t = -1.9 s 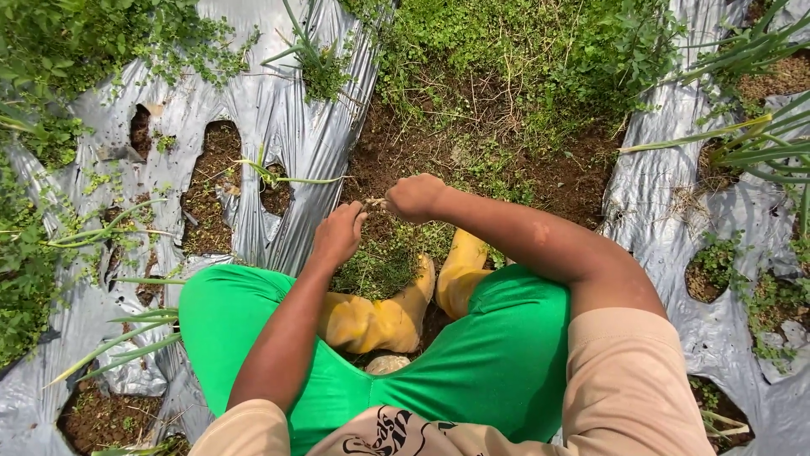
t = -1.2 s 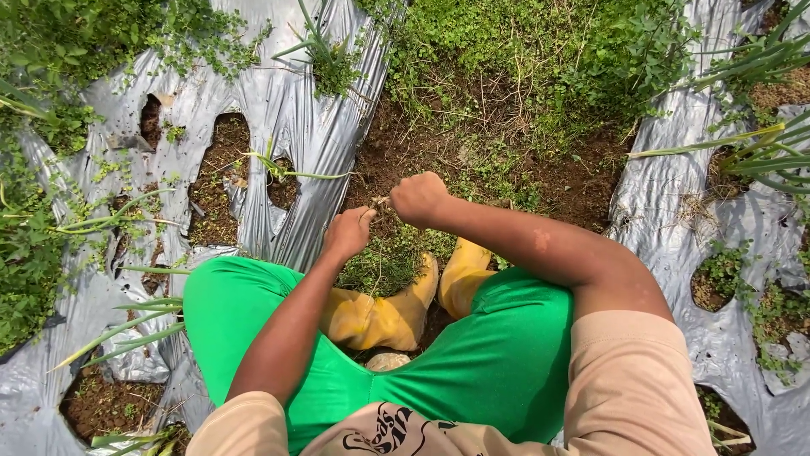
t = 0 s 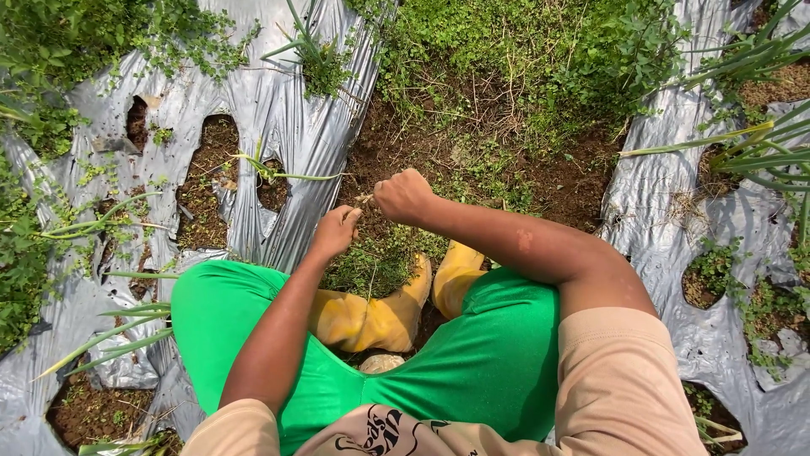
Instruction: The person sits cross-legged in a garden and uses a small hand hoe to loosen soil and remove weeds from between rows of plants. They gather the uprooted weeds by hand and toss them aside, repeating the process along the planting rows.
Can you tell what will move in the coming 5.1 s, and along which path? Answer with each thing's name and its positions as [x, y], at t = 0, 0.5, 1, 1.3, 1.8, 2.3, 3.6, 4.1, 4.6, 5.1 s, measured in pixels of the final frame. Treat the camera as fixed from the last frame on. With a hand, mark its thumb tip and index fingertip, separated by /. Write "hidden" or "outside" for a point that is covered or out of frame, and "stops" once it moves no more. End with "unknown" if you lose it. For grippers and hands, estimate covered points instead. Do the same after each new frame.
small dry twig: [363, 201] [370, 212] [366, 201] [362, 200] [366, 199] [362, 196] [365, 195] [361, 214] [358, 172] [374, 192]
left hand: [358, 211]/[360, 219] [365, 218]/[359, 226] [363, 208]/[356, 213] [360, 204]/[355, 213] [361, 202]/[354, 214] [360, 203]/[353, 221] [355, 200]/[363, 191] [369, 210]/[372, 218] [364, 199]/[363, 202] [363, 221]/[353, 215]
right hand: [391, 194]/[400, 200] [369, 209]/[389, 195] [374, 196]/[388, 209] [365, 194]/[375, 202] [367, 187]/[378, 199] [370, 196]/[372, 197] [378, 210]/[380, 217] [369, 212]/[360, 207] [370, 179]/[365, 168] [383, 199]/[382, 193]

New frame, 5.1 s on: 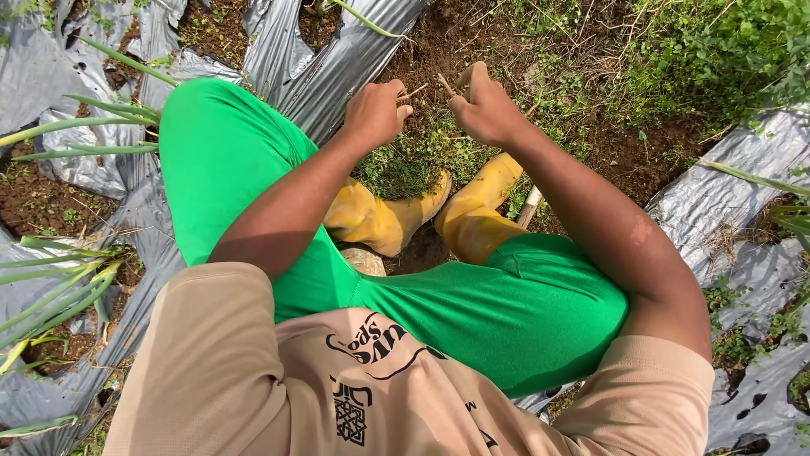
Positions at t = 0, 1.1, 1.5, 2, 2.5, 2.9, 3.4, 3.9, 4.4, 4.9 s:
small dry twig: [444, 85] [434, 105] [438, 91] [445, 91] [445, 106] [445, 95] [446, 103] [449, 91] [449, 104] [443, 101]
left hand: [412, 113]/[403, 99] [430, 121]/[432, 88] [425, 101]/[422, 96] [435, 99]/[429, 101] [430, 113]/[424, 117] [425, 112]/[425, 111] [430, 114]/[430, 113] [432, 102]/[434, 101] [426, 118]/[430, 114] [431, 115]/[424, 119]
right hand: [456, 100]/[456, 91] [462, 109]/[454, 105] [454, 102]/[472, 83] [454, 103]/[450, 113] [454, 121]/[468, 108] [461, 108]/[471, 104] [467, 112]/[470, 114] [463, 105]/[467, 106] [453, 107]/[454, 129] [453, 105]/[456, 130]

